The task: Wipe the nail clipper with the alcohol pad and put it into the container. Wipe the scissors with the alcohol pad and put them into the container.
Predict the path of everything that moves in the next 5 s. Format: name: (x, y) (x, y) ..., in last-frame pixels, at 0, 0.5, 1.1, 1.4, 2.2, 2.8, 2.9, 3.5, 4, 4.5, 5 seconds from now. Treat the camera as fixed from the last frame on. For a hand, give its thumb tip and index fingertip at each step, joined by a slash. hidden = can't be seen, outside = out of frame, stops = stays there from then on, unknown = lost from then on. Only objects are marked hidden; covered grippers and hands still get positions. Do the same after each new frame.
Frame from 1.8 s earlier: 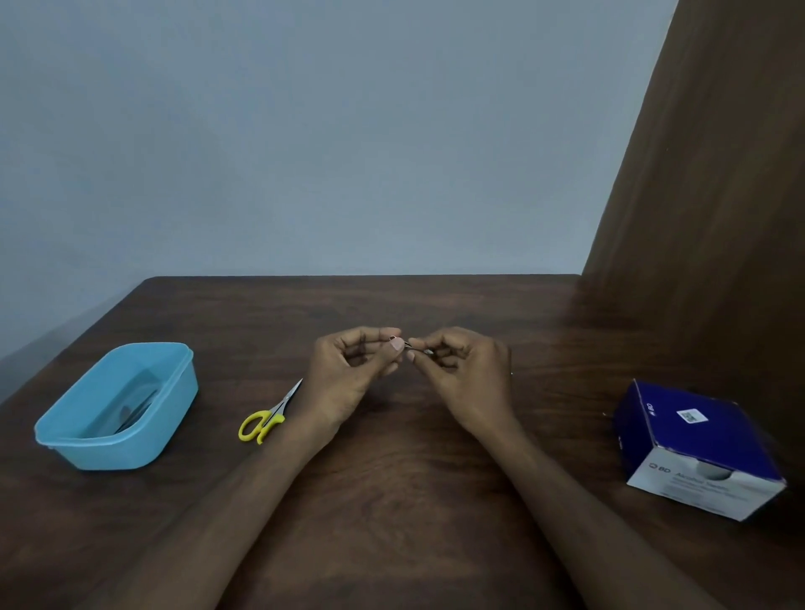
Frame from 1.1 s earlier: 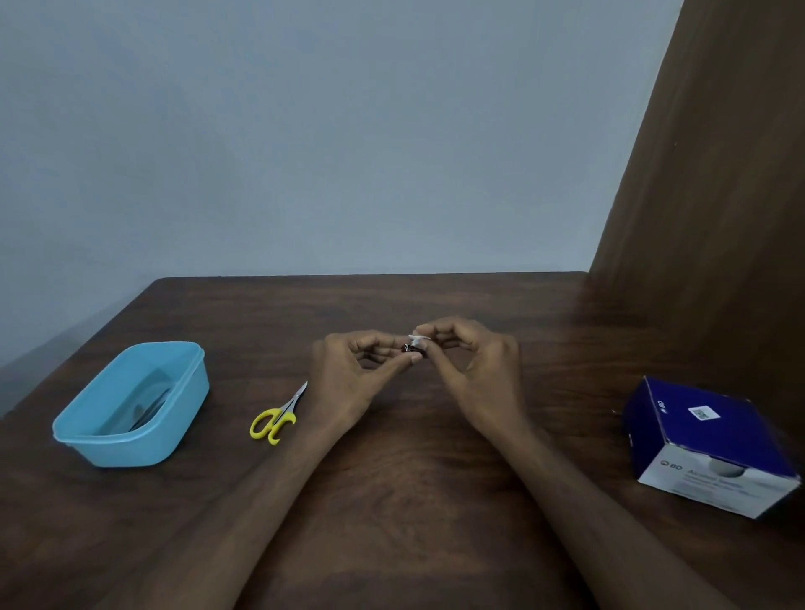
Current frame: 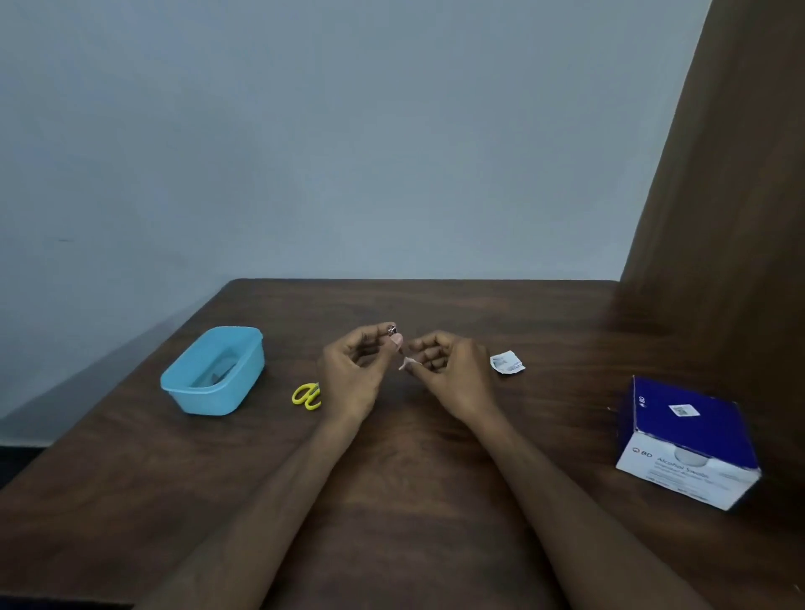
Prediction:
metal nail clipper: (396, 338) (245, 322) hidden hidden (222, 373) stops
white alcohol pad: (406, 363) (391, 377) (395, 378) (393, 381) (434, 351) (438, 355) (437, 356) (449, 348) (432, 339) (436, 332) (426, 326)
yellow-handled scissors: (311, 395) (311, 395) (311, 395) (311, 395) (395, 362) (416, 348) (417, 348) (417, 336) (413, 342) (410, 347) (414, 350)
left hand: (396, 339)/(390, 328) (247, 318)/(237, 309) (224, 356)/(211, 339) (303, 356)/(284, 362) (401, 371)/(388, 371) (416, 348)/(410, 339) (416, 349)/(410, 339) (408, 343)/(412, 338) (401, 339)/(407, 340) (402, 336)/(397, 350) (413, 337)/(400, 354)
right hand: (404, 366)/(413, 352) (398, 377)/(397, 365) (404, 379)/(398, 365) (404, 375)/(396, 366) (434, 352)/(435, 342) (443, 353)/(443, 345) (443, 352)/(442, 346) (451, 346)/(455, 341) (431, 338)/(434, 332) (434, 331)/(441, 325) (427, 322)/(430, 318)

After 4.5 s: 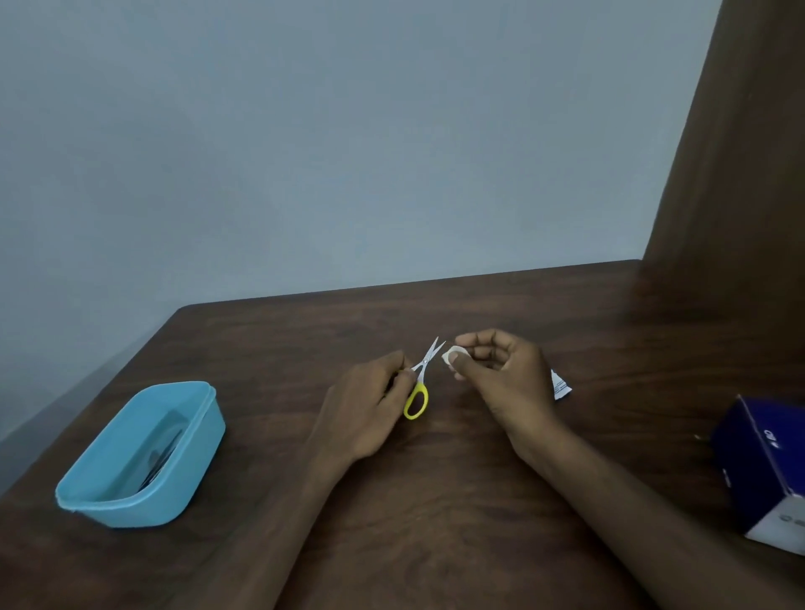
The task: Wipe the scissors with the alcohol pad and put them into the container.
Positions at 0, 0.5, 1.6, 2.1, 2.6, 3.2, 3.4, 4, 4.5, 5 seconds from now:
white alcohol pad: (453, 356) (440, 352) (454, 339) (463, 339) (429, 354) (426, 356) (431, 350) (429, 364) (440, 350) (433, 348)
yellow-handled scissors: (419, 377) (426, 382) (431, 394) (428, 391) (420, 378) (417, 383) (421, 390) (425, 394) (420, 390) (429, 400)
left hand: (409, 367)/(404, 387) (424, 368)/(409, 391) (433, 386)/(407, 400) (431, 383)/(409, 400) (422, 368)/(401, 393) (423, 370)/(382, 398) (428, 381)/(387, 405) (433, 387)/(390, 407) (430, 382)/(390, 405) (436, 397)/(399, 410)
right hand: (449, 355)/(458, 346) (441, 345)/(444, 341) (453, 334)/(460, 331) (468, 332)/(470, 334) (440, 364)/(442, 327) (434, 360)/(435, 327) (442, 351)/(446, 323) (442, 370)/(439, 336) (448, 356)/(456, 329) (442, 353)/(451, 326)

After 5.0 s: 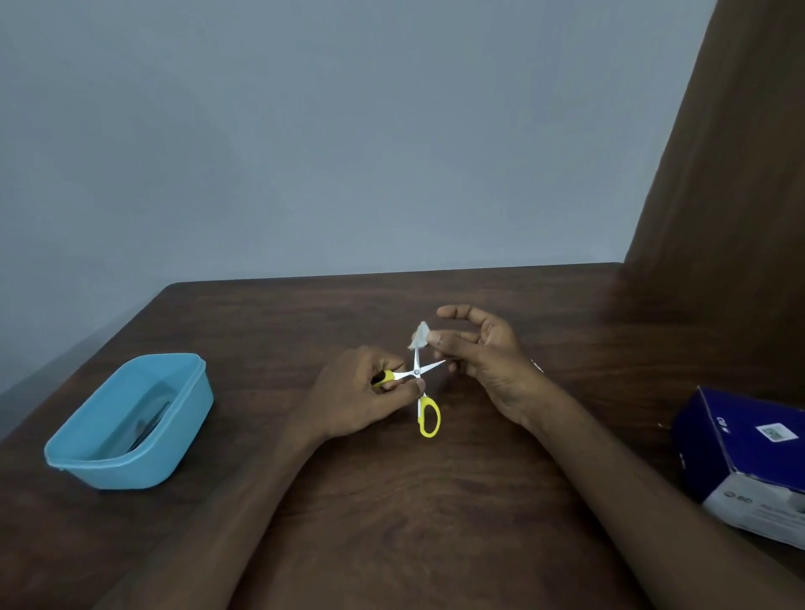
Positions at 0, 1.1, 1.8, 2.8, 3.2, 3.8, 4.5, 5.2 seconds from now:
white alcohol pad: (420, 335) (404, 348) (417, 358) (443, 340) (422, 351) (421, 352) (420, 340) (413, 359)
yellow-handled scissors: (414, 382) (408, 373) (407, 369) (401, 357) (399, 342) (403, 360) (409, 367) (410, 367)
left hand: (420, 380)/(384, 392) (412, 367)/(376, 380) (420, 361)/(375, 384) (409, 348)/(385, 379) (392, 329)/(390, 367) (392, 339)/(390, 353) (396, 350)/(392, 365) (393, 347)/(387, 363)
right hand: (428, 339)/(438, 315) (419, 344)/(421, 318) (422, 358)/(427, 319) (451, 338)/(444, 339) (422, 349)/(421, 358) (421, 351)/(420, 358) (436, 342)/(429, 323) (421, 363)/(421, 363)

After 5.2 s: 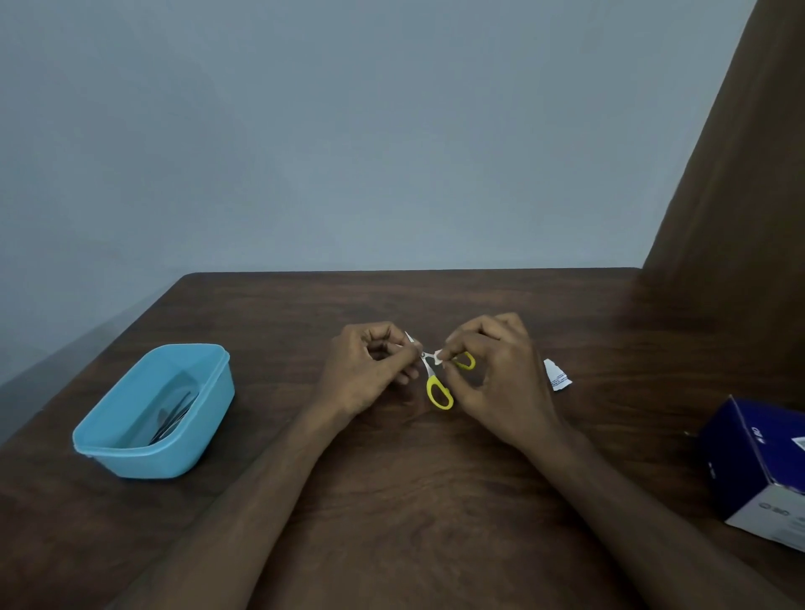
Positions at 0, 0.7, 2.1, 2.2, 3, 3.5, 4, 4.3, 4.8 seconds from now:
white alcohol pad: (438, 357) (430, 368) (415, 375) (412, 378) (422, 377) (428, 372) (440, 361) (437, 368) (432, 373)
yellow-handled scissors: (434, 365) (429, 363) (422, 360) (418, 359) (415, 349) (414, 352) (421, 355) stops
left hand: (416, 344)/(411, 360) (415, 344)/(409, 360) (408, 333)/(402, 352) (406, 332)/(399, 352) (397, 325)/(392, 345) (396, 325)/(392, 345) (406, 330)/(399, 349) stops
right hand: (446, 361)/(446, 361) (437, 377)/(435, 373) (428, 376)/(423, 370) (424, 386)/(416, 379) (428, 384)/(426, 381) (436, 368)/(439, 367) (445, 365)/(449, 364) (445, 372)/(447, 368) (444, 365)/(446, 368)

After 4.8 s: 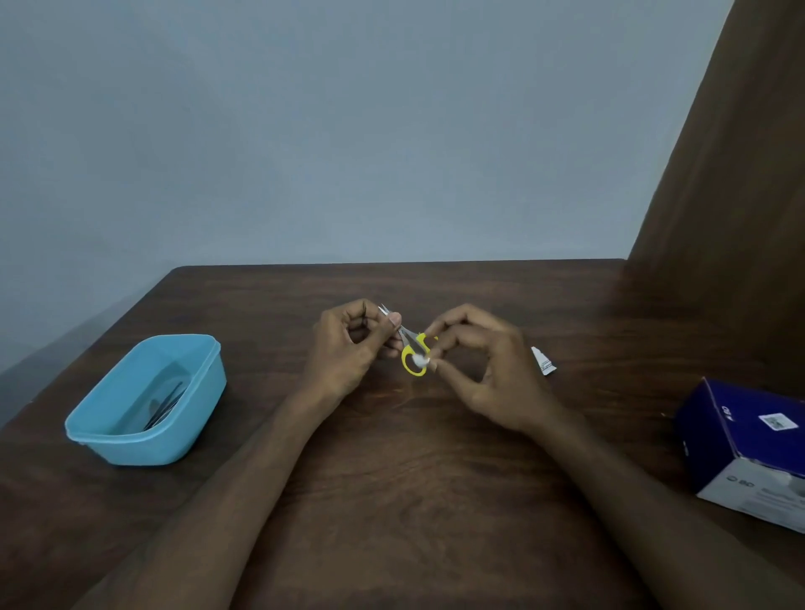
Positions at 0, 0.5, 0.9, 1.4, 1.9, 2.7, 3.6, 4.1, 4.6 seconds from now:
white alcohol pad: (421, 360) (435, 343) (436, 346) (440, 336) (441, 324) (439, 346) (435, 346) (448, 342) (454, 332)
yellow-handled scissors: (413, 343) (414, 341) (416, 340) (408, 331) (415, 323) (423, 331) (423, 339) (428, 342) (427, 327)
left hand: (397, 318)/(392, 333) (398, 317)/(389, 329) (399, 316)/(391, 328) (388, 308)/(384, 323) (392, 306)/(393, 319) (398, 313)/(401, 323) (402, 316)/(408, 325) (411, 321)/(414, 332) (404, 310)/(411, 313)
right hand: (433, 352)/(436, 355) (441, 341)/(429, 336) (423, 361)/(432, 345) (438, 331)/(445, 340) (447, 319)/(443, 316) (433, 346)/(440, 339) (437, 348)/(439, 341) (449, 345)/(449, 333) (454, 332)/(456, 332)

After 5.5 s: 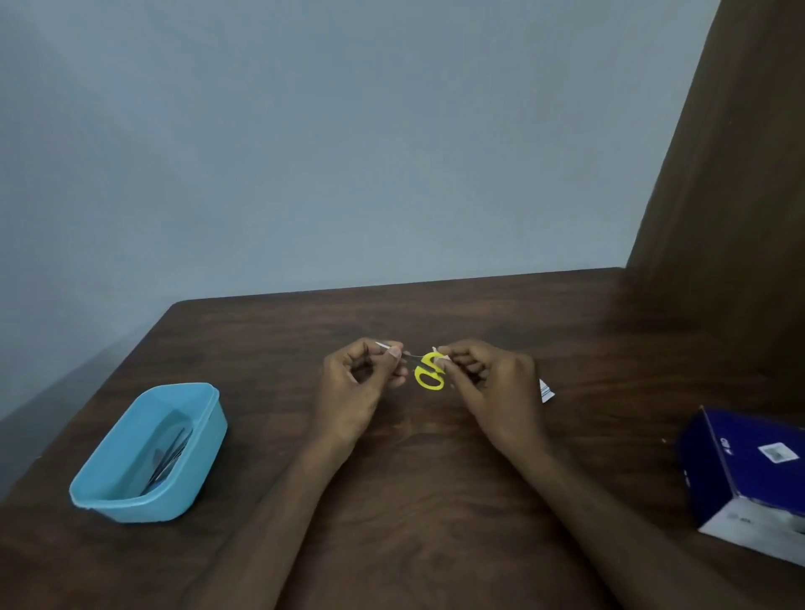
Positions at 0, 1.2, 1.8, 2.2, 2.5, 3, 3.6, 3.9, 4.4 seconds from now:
white alcohol pad: (439, 356) (428, 375) (429, 371) (425, 376) (436, 366) (431, 363) (433, 367) (431, 366) (427, 372)
yellow-handled scissors: (420, 363) (403, 357) (420, 366) (425, 373) (430, 373) (438, 381) (434, 374) (437, 378) (437, 382)
left hand: (395, 351)/(401, 358) (373, 344)/(386, 348) (395, 348)/(407, 351) (408, 353)/(419, 357) (408, 353)/(419, 354) (415, 354)/(425, 352) stops
right hand: (441, 360)/(439, 352) (446, 380)/(430, 369) (440, 378)/(430, 370) (433, 381)/(430, 372) (442, 374)/(440, 368) (440, 375)/(439, 373) (440, 379)/(444, 379) (440, 377)/(442, 377) (436, 382)/(433, 379)

